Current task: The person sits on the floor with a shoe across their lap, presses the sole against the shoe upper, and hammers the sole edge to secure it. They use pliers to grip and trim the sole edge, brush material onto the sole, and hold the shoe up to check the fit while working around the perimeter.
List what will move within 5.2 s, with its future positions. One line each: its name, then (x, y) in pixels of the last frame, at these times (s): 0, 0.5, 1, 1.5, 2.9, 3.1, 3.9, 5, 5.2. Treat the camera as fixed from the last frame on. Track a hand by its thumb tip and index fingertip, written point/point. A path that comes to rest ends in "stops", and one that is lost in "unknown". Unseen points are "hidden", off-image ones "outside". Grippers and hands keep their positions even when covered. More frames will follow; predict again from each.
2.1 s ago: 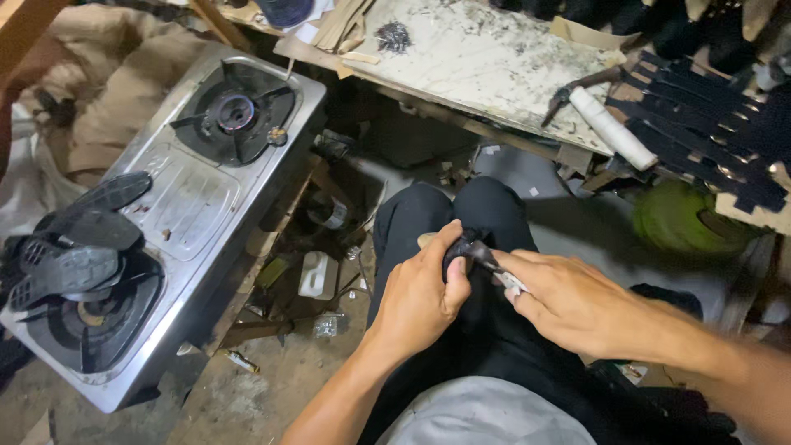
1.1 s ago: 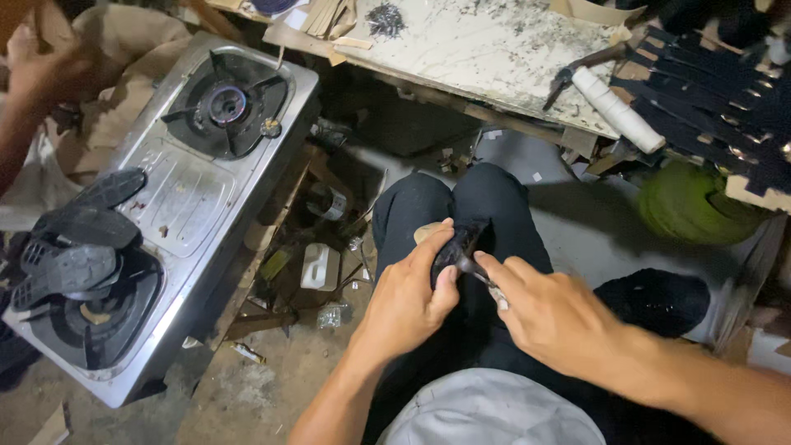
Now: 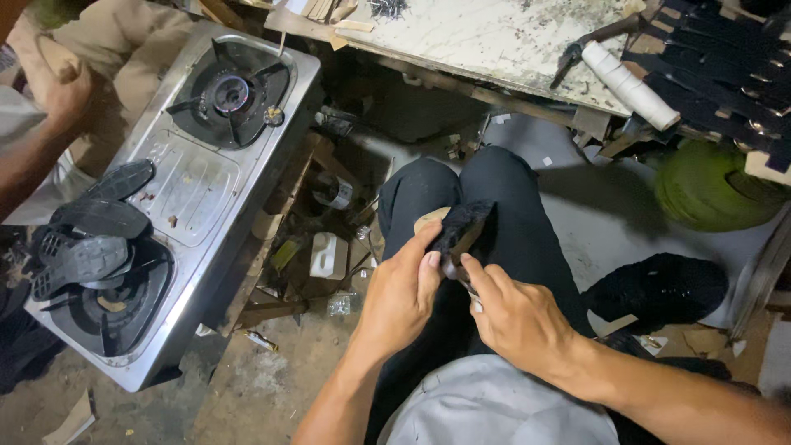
black shoe on a wooden last: (456, 232) (455, 234) (453, 231) (455, 230) (452, 229) (444, 228) (464, 252) (475, 252) (477, 251)
pliers with white-wrapped handles: (467, 284) (480, 296) (484, 282) (472, 286) (464, 282) (491, 273) (468, 326) stops
hammer with white-wrapped handle: (619, 79) (619, 79) (619, 79) (619, 79) (619, 79) (619, 79) (618, 66) (526, 224) (609, 221)
left hand: (435, 255)/(437, 225) (438, 277)/(437, 235) (437, 270)/(436, 228) (431, 261)/(433, 228) (419, 256)/(424, 227) (414, 256)/(417, 225) (446, 196)/(440, 193) (483, 181)/(486, 179) (482, 185)/(484, 181)
right hand: (475, 304)/(466, 259) (495, 307)/(473, 312) (489, 297)/(462, 256) (482, 303)/(466, 266) (470, 294)/(465, 279) (466, 275)/(458, 257) (584, 127)/(601, 99) (529, 257)/(536, 237) (564, 253)/(568, 223)

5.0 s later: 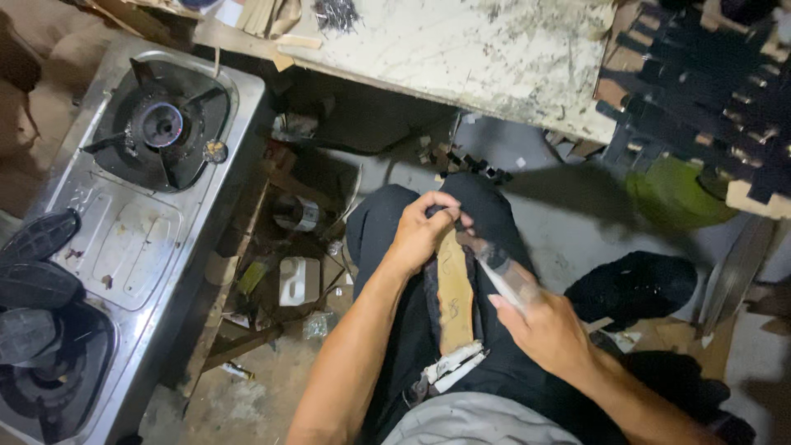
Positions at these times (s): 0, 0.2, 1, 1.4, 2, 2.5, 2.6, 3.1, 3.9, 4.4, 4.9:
black shoe on a wooden last: (452, 287) (454, 286) (454, 285) (454, 286) (454, 290) (454, 285) (455, 288) (449, 289) (381, 253) (447, 281) (436, 286)
pliers with white-wrapped handles: (445, 371) (445, 371) (445, 371) (445, 371) (445, 371) (445, 371) (445, 371) (445, 371) (519, 368) (520, 380) hidden
hammer with white-wrapped handle: (504, 277) (596, 294) (649, 243) (631, 250) (533, 254) (522, 276) (540, 227) (564, 108) (576, 118) stops
left hand: (456, 210)/(459, 206) (455, 214)/(457, 209) (417, 192)/(459, 209) (416, 190)/(461, 206) (419, 193)/(459, 209) (418, 186)/(465, 203) (417, 186)/(467, 200) (412, 221)/(449, 230) (292, 199)/(347, 183) (334, 236)/(377, 203) (343, 228)/(394, 207)
right hand: (509, 302)/(515, 277) (546, 311)/(549, 271) (582, 292)/(579, 235) (548, 270)/(539, 243) (529, 285)/(529, 261) (523, 299)/(529, 264) (533, 253)/(550, 223) (550, 165)/(549, 134) (526, 354)/(523, 331) (506, 315)/(532, 264) (481, 356)/(498, 303)

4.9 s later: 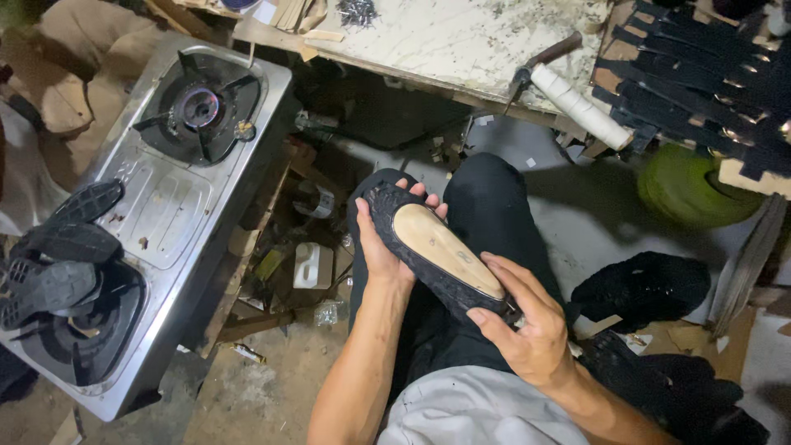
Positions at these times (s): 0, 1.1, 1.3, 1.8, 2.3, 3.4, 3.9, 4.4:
black shoe on a wooden last: (438, 251) (428, 205) (442, 204) (443, 202) (450, 205) (461, 194) (451, 192) (438, 204)
pliers with white-wrapped handles: hidden (531, 304) (524, 301) (463, 267) (457, 254) (500, 223) (507, 215) (487, 234)
left hand: (355, 199)/(402, 182) (402, 238)/(392, 200) (420, 234)/(419, 195) (428, 237)/(426, 201) (424, 253)/(439, 218) (453, 210)/(460, 178) (440, 203)/(453, 168) (420, 242)/(422, 188)
right hand: (477, 311)/(494, 263) (528, 329)/(520, 287) (510, 319)/(502, 289) (457, 281)/(445, 270) (467, 280)/(457, 241) (503, 245)/(500, 218) (494, 220)/(502, 213) (478, 241)/(483, 229)

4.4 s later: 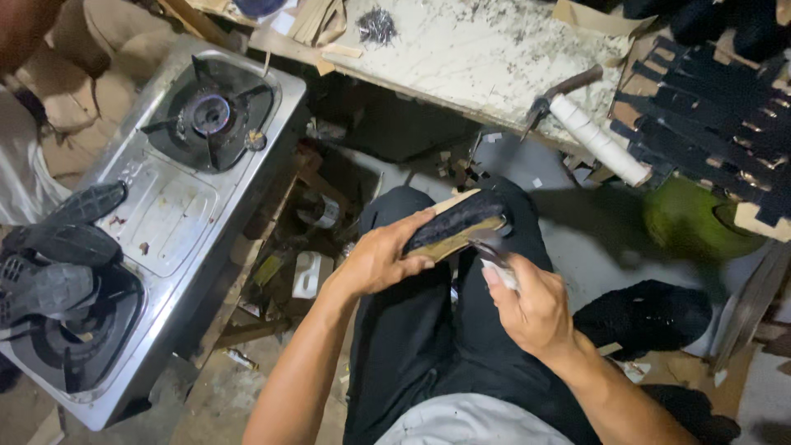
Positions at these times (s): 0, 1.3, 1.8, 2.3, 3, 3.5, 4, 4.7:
black shoe on a wooden last: (447, 227) (463, 201) (451, 230) (454, 231) (462, 231) (460, 236) stops
pliers with white-wrapped handles: (498, 266) (481, 303) (453, 301) (453, 290) (454, 291) (447, 303) (435, 314) (440, 301)
left hand: (427, 265)/(432, 210) (477, 182)/(468, 129) (405, 276)/(401, 243) (412, 284)/(420, 249) (433, 264)/(443, 228) (425, 260)/(434, 232) (403, 295)/(412, 253) (401, 278)/(414, 242)
right hand: (487, 270)/(493, 258) (474, 314)/(473, 301) (453, 317)/(440, 307) (454, 307)/(447, 272) (451, 306)/(454, 279) (451, 309)/(439, 300) (438, 311)/(423, 302) (435, 300)/(424, 294)

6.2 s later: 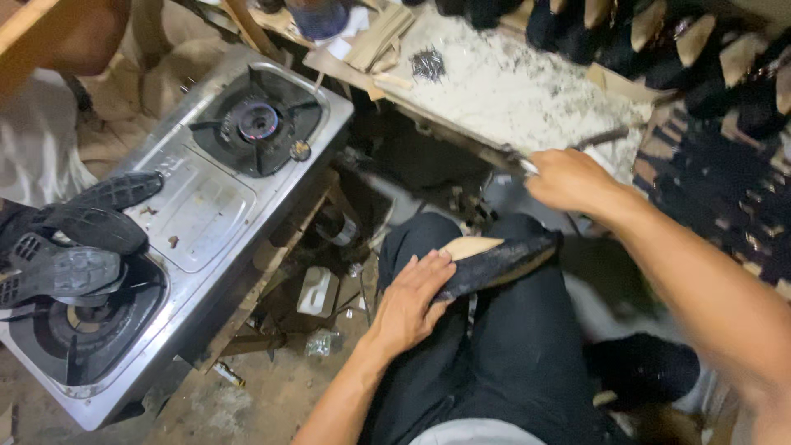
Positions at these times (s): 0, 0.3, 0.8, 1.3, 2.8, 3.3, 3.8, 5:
black shoe on a wooden last: (489, 262) (486, 256) (491, 259) (491, 264) (505, 260) (512, 258) (507, 254) (484, 256)
pliers with white-wrapped handles: (525, 164) (488, 103) (482, 334) (478, 324) (508, 306) (507, 306) (516, 291) (550, 286)
left hand: (445, 305)/(451, 266) (438, 303)/(453, 266) (439, 303)/(456, 271) (440, 312)/(457, 278) (468, 293)/(483, 254) (489, 283)/(495, 245) (476, 272)/(490, 227) (448, 298)/(431, 248)
right hand: (532, 181)/(535, 172) (494, 120)/(491, 104) (483, 345)/(473, 331) (484, 341)/(484, 305) (528, 331)/(526, 293) (517, 326)/(521, 296) (513, 298)/(528, 289) (529, 286)/(529, 277)

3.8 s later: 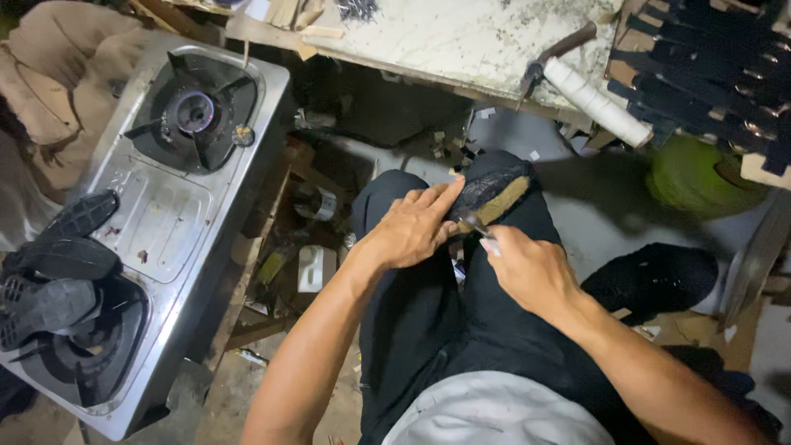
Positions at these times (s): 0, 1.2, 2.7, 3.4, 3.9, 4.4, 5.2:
black shoe on a wooden last: (480, 200) (456, 207) (489, 292) (494, 294) (496, 296) (488, 301) (496, 303)
pliers with white-wrapped handles: (487, 240) (519, 229) (526, 264) (531, 272) (534, 280) (507, 286) (526, 288)
left hand: (451, 225)/(457, 175) (427, 258)/(399, 210) (498, 266)/(495, 208) (499, 263)/(501, 216) (502, 262)/(505, 226) (480, 265)/(490, 235) (493, 271)/(499, 235)
right hand: (484, 248)/(499, 236) (496, 234)/(498, 223) (548, 287)/(528, 235) (544, 298)/(539, 246) (541, 308)/(531, 261) (514, 312)/(517, 264) (531, 316)/(530, 263)

